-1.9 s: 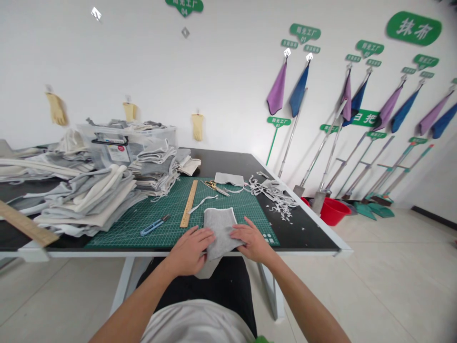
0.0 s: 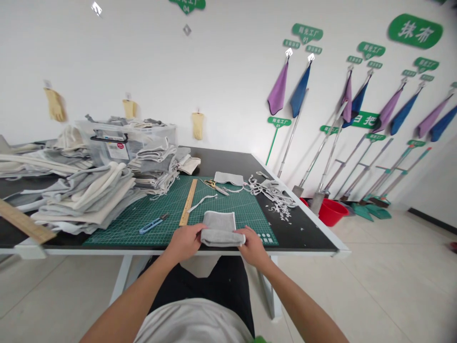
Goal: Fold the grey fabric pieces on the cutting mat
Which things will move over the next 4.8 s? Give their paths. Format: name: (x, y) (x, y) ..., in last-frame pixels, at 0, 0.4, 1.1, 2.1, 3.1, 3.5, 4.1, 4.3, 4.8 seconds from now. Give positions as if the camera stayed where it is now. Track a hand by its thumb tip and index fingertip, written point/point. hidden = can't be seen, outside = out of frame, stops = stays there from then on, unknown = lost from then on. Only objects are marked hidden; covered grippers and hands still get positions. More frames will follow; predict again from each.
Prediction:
grey fabric piece: (221, 230) (221, 222) (219, 219) (217, 224) (212, 222) (206, 219) (189, 231) stops
left hand: (202, 234)/(209, 231) (208, 221)/(208, 222) (217, 226)/(222, 221) (202, 230)/(203, 231) (172, 219)/(170, 205) (185, 226)/(186, 220) (192, 231)/(195, 228) (191, 232)/(194, 223) (187, 238)/(194, 227)
right hand: (237, 239)/(232, 237) (233, 215)/(239, 229) (224, 223)/(220, 219) (223, 227)/(220, 222) (216, 231)/(215, 226) (218, 225)/(213, 216) (207, 241)/(195, 235) (205, 244)/(191, 240) (205, 229)/(208, 211)

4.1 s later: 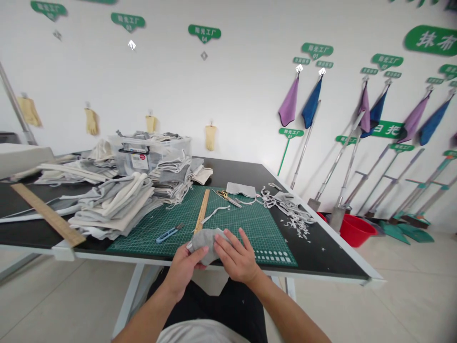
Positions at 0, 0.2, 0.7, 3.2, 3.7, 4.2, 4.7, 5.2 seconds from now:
grey fabric piece: (207, 245) (208, 242) (208, 242) (122, 182) (123, 179) (119, 183) stops
left hand: (208, 245)/(210, 241) (207, 246)/(210, 237) (204, 253)/(211, 241) (120, 176)/(104, 173) (139, 188)/(132, 188) (180, 210)/(180, 204) (202, 249)/(206, 237) (201, 252)/(206, 241)
right hand: (223, 256)/(210, 249) (221, 260)/(207, 254) (220, 243)/(222, 225) (228, 240)/(229, 246) (229, 240)/(229, 245) (227, 240)/(227, 244) (245, 204)/(246, 208) (244, 197)/(242, 197)

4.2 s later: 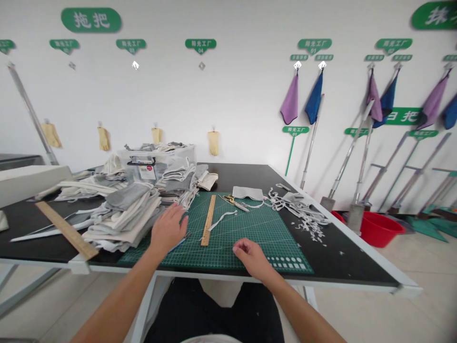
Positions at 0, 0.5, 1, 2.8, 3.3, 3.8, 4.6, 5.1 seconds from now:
grey fabric piece: (248, 192) (248, 192) (247, 191) hidden (211, 262) (195, 264) (219, 282) (208, 284)
left hand: (185, 218)/(185, 213) (210, 258)/(213, 246) (209, 261)/(214, 249) (214, 259)/(202, 238) unknown
right hand: (235, 248)/(235, 252) (252, 208)/(253, 213) (251, 200)/(249, 201) unknown

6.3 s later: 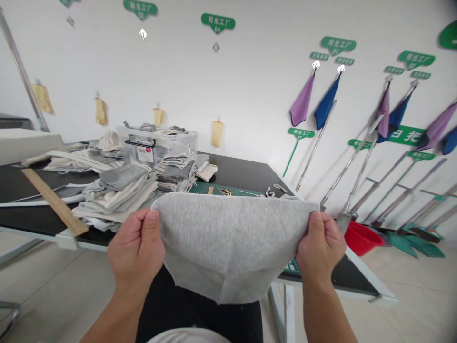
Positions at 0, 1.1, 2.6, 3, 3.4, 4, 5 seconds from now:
grey fabric piece: (232, 243) (252, 243) (246, 225) (246, 228) (246, 229) (248, 229) (251, 211)
left hand: (154, 214)/(157, 211) (215, 191)/(216, 196) (225, 229)/(229, 231) (221, 243)/(225, 246) (220, 246)/(224, 248) (223, 249)/(226, 252) (215, 185)/(215, 183)
right hand: (315, 215)/(305, 219) (288, 181)/(283, 186) (281, 231)/(276, 228) (285, 239)/(280, 234) (286, 243)/(280, 238) (286, 248)/(279, 244) (306, 175)/(303, 178)

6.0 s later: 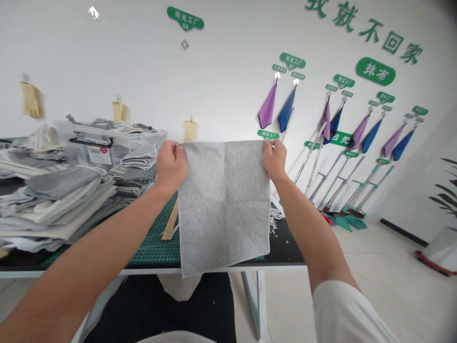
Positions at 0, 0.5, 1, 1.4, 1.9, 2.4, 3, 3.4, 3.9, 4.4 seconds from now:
grey fabric piece: (225, 203) (224, 185) (215, 261) (213, 266) (209, 263) (210, 264) (209, 267) (210, 270) (214, 244) (217, 252)
left hand: (179, 146)/(181, 148) (172, 152)/(175, 153) (162, 273)/(172, 270) (166, 280)/(175, 279) (170, 285)/(159, 273) unknown
right hand: (266, 141)/(265, 145) (294, 159)/(290, 158) (274, 262)/(264, 261) (261, 284)/(253, 284) (250, 274)/(251, 271) (246, 275)/(243, 272) (250, 278)/(245, 277) (261, 255)/(256, 251) (269, 230)/(266, 226) (268, 212)/(263, 204)

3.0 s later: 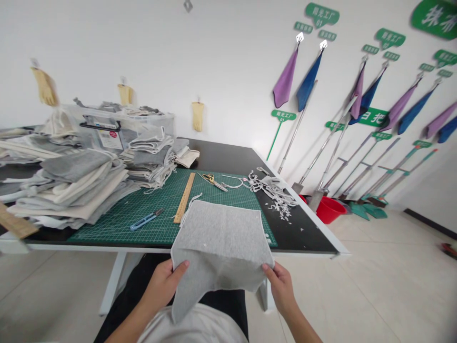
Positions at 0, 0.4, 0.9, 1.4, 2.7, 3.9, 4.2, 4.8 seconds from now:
grey fabric piece: (221, 251) (222, 256) (227, 232) (230, 241) (225, 225) (232, 217) (232, 218) (236, 219)
left hand: (189, 260)/(192, 264) (182, 248)/(187, 242) (173, 217)/(174, 204) (169, 215)/(174, 212) (198, 219)/(187, 210) (221, 242)/(226, 237) (226, 240)/(230, 238) (218, 219)/(217, 229)
right hand: (264, 265)/(258, 263) (276, 244)/(271, 240) (289, 220)/(285, 215) (289, 200)/(283, 191) (249, 198)/(251, 199) (259, 196)/(262, 199) (262, 200)/(264, 208) (240, 261)/(244, 237)

